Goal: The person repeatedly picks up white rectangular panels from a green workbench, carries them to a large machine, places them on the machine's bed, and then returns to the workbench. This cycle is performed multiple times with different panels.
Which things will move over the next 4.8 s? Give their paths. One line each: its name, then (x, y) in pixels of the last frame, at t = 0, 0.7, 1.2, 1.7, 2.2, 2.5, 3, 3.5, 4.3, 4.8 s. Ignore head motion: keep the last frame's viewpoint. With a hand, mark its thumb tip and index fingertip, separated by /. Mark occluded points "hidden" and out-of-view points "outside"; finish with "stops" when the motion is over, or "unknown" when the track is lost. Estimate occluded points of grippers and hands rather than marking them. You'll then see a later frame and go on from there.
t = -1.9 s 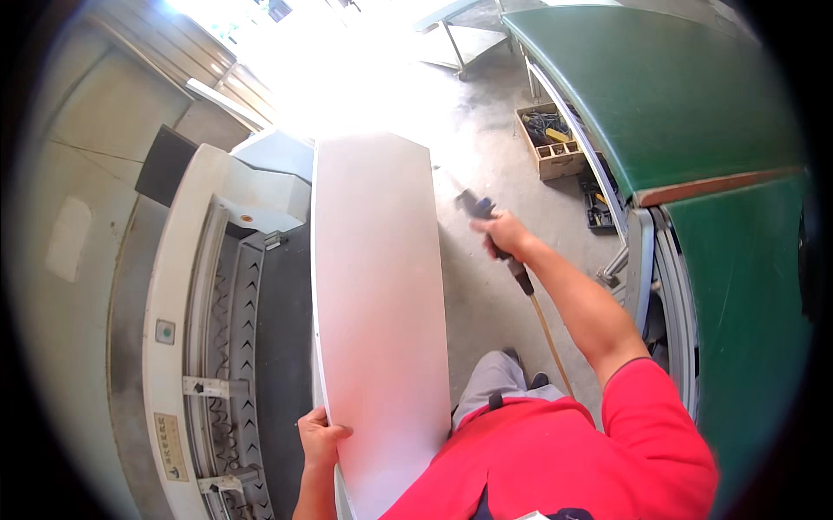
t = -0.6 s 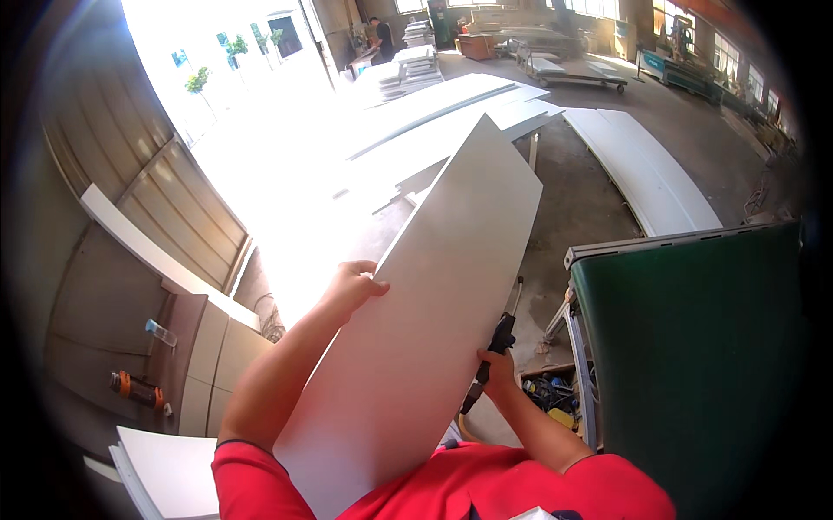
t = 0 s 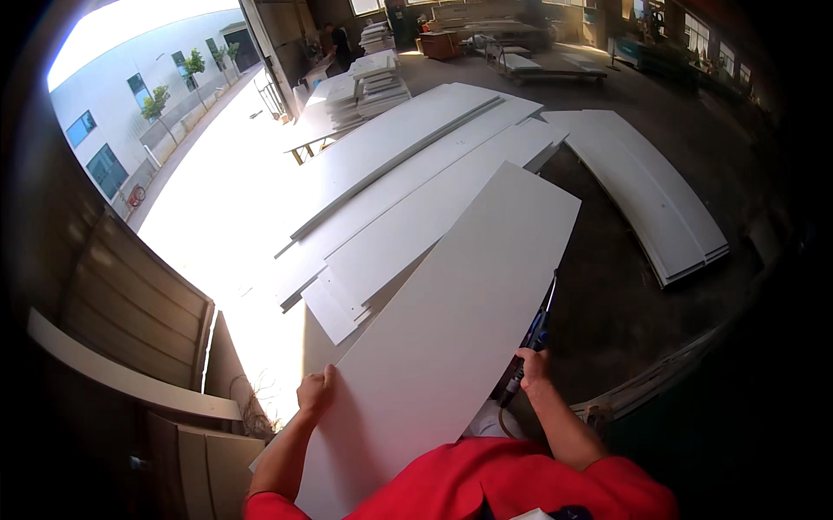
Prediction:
long white rectangular panel: (436, 331) (440, 197) (440, 188) (406, 203) (404, 215) (407, 223) (496, 215) (496, 215) hidden hidden
blue and black air blow gun: (532, 343) (510, 202) (541, 200) (487, 252) (448, 331) (461, 384) outside outside hidden hidden
left hand: (330, 366)/(330, 388) (377, 217)/(372, 233) (405, 226)/(397, 213) (338, 330)/(323, 327) (382, 288)/(374, 272) (345, 268)/(332, 259) (461, 459)/(479, 450) outside unknown
right hand: (518, 347)/(524, 340) (502, 213)/(505, 210) (534, 193)/(536, 209) (480, 257)/(488, 264) (437, 338)/(446, 345) (448, 379)/(448, 388) outside outside unknown

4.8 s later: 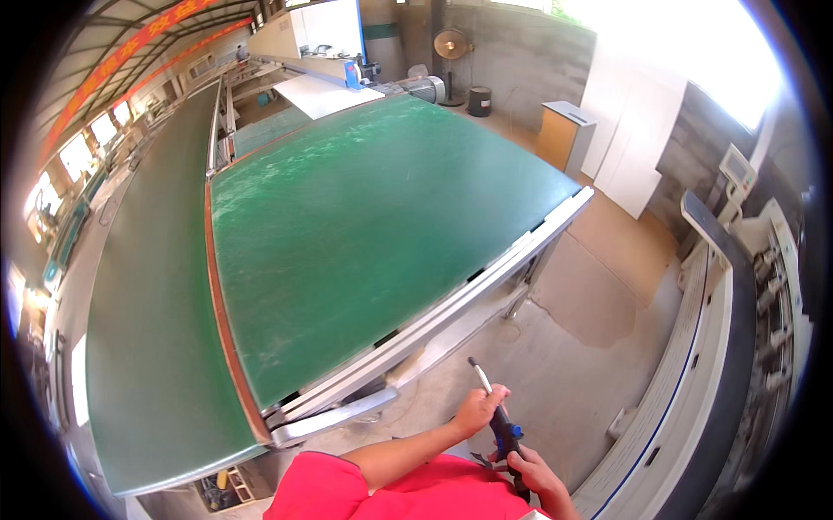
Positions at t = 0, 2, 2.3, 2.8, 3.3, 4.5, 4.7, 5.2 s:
blue and black air blow gun: (506, 435) (582, 179) (567, 171) (470, 158) (470, 146) (546, 157) (556, 162) (580, 181)
white rectangular panel with groove: (323, 95) (323, 95) (323, 95) (323, 95) (323, 95) (445, 154) (467, 150) (504, 161)
left hand: (502, 389)/(508, 398) (564, 233)/(558, 236) (549, 230)/(541, 234) (473, 229)/(466, 233) (423, 207)/(412, 209) (476, 236)/(460, 246) (518, 234)/(505, 244) (547, 270)/(541, 290)
right hand: (508, 452)/(497, 448) (588, 176)/(592, 194) (571, 166)/(568, 179) (472, 148)/(472, 163) (473, 144)/(473, 159) (548, 161)/(553, 167) (557, 167)/(559, 171) (586, 191)/(584, 192)

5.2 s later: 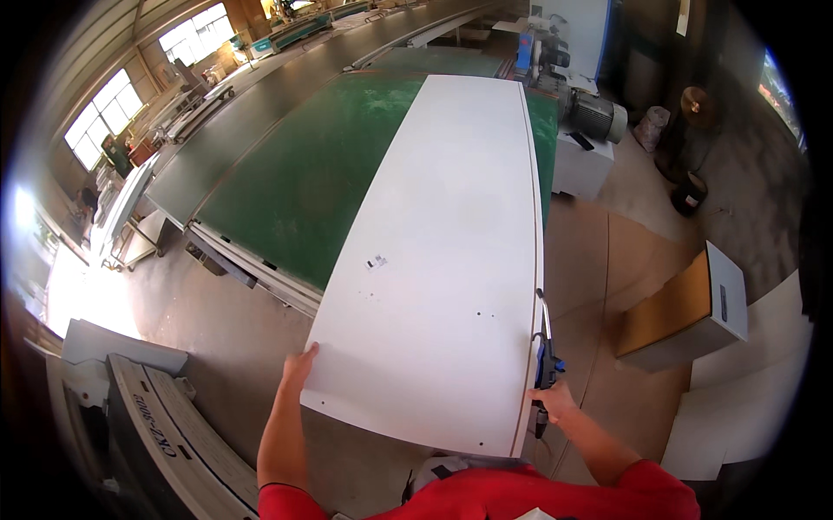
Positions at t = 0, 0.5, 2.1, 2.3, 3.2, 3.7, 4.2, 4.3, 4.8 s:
blue and black air blow gun: (547, 370) (509, 397) hidden hidden hidden hidden hidden hidden hidden
white rectangular panel with groove: (449, 227) (337, 364) outside outside hidden hidden hidden hidden hidden
left hand: (312, 342)/(309, 349) (207, 431)/(215, 448) unknown
right hand: (526, 389)/(529, 386) (496, 409)/(491, 409) (394, 320)/(378, 320) (367, 432)/(350, 437) unknown

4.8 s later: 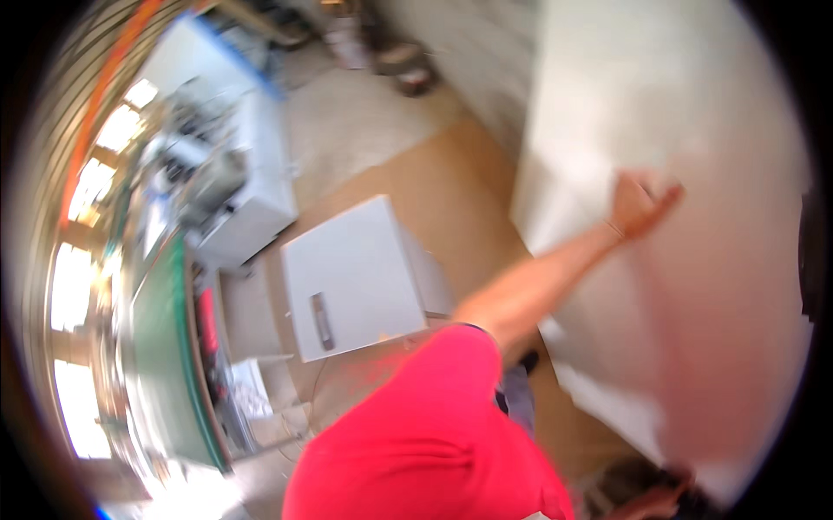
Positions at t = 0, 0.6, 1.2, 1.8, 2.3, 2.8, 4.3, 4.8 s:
blue and black air blow gun: (690, 494) (477, 487) (258, 367) (193, 302) (174, 287) (154, 291) (173, 272) (182, 308)
white rectangular panel with groove: (677, 260) (618, 215) (682, 312) stops
white L-shaped panel: hidden (154, 258) (154, 258) (154, 258) (166, 287) (176, 302) (194, 347) (209, 381)
left hand: (682, 189)/(644, 204) (626, 208)/(615, 182) (240, 396)/(240, 394) (180, 360)/(181, 361) (156, 335)/(153, 337) (153, 351)/(152, 354) (222, 434)/(232, 448) (243, 459)/(254, 449)
right hand: (688, 461)/(690, 464) (711, 427)/(705, 425) (256, 377)/(265, 376) (192, 309)/(199, 309) (171, 291)/(179, 291) (153, 296)/(160, 295) (172, 274)/(179, 274) (177, 306)/(186, 312)

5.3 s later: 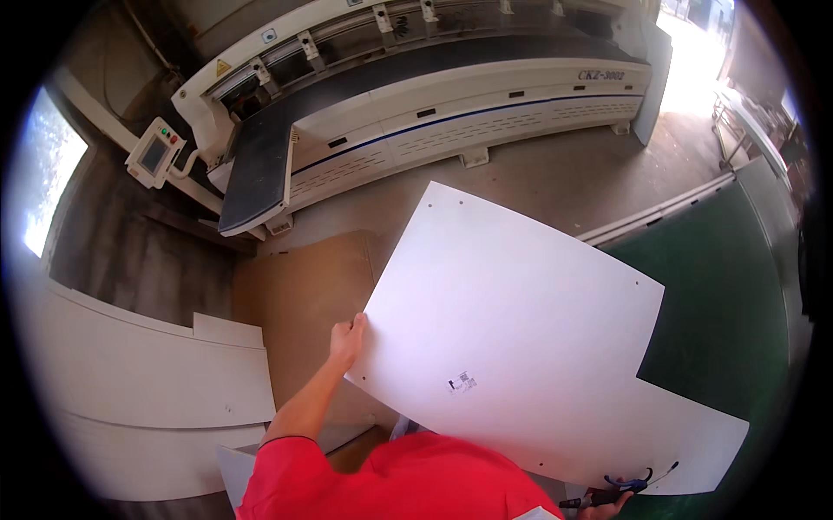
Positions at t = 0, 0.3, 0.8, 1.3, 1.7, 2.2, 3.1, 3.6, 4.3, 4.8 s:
blue and black air blow gun: (620, 490) (671, 330) (589, 134) (471, 113) (424, 92) (401, 101) (396, 98) (313, 50) (285, 44) (362, 93)
white L-shaped panel: (540, 357) (505, 177) (387, 94) (362, 108) (347, 106) (334, 112) (339, 116) (334, 119) (341, 118) (357, 126)
left hand: (361, 313)/(359, 339) (322, 235)/(331, 256) (277, 196)/(292, 203) (262, 164)/(266, 173) (264, 160)/(265, 169) (275, 140)/(262, 140) (303, 138)/(307, 122) (306, 137)/(311, 120) (307, 136)/(312, 118) (314, 140)/(316, 122)
right hand: (642, 487)/(633, 474) (690, 336)/(685, 314) (603, 123)/(592, 114) (476, 103)/(466, 108) (424, 86)/(425, 90) (403, 95)/(398, 104) (397, 92)/(394, 101) (308, 54)/(316, 57) (283, 49)/(292, 50) (358, 93)/(356, 99)

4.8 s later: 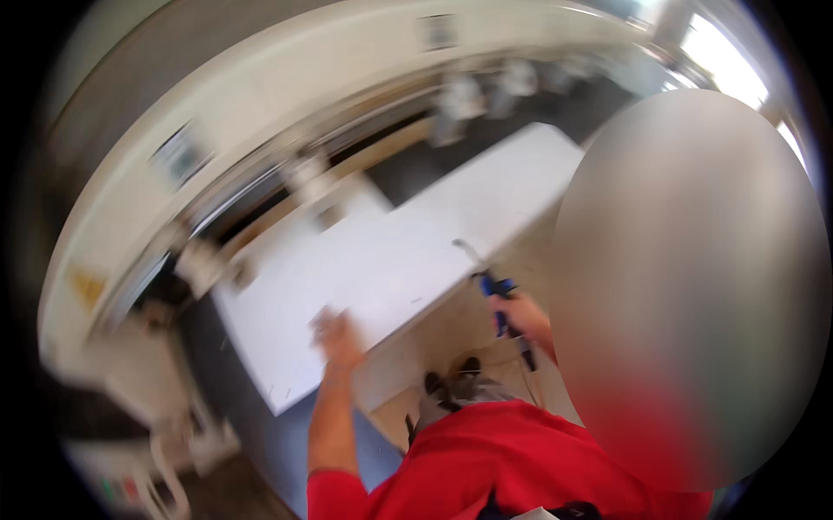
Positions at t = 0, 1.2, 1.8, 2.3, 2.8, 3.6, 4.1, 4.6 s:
blue and black air blow gun: (500, 296) (466, 346) (526, 230) (576, 221) (600, 188) (545, 234) (526, 259) (511, 297)
left hand: (363, 353)/(340, 313) (338, 367)/(308, 364) (271, 374)/(248, 379) (425, 284)/(400, 267) (518, 217)/(497, 196) (433, 304)/(405, 273) (401, 331)/(385, 301) (388, 353)/(360, 328)
right hand: (490, 297)/(491, 311) (471, 357)/(481, 358) (522, 240)/(529, 245) (570, 226)/(575, 233) (596, 192)/(601, 197) (549, 242)/(544, 244) (528, 270)/(525, 273) (515, 307)/(511, 310)

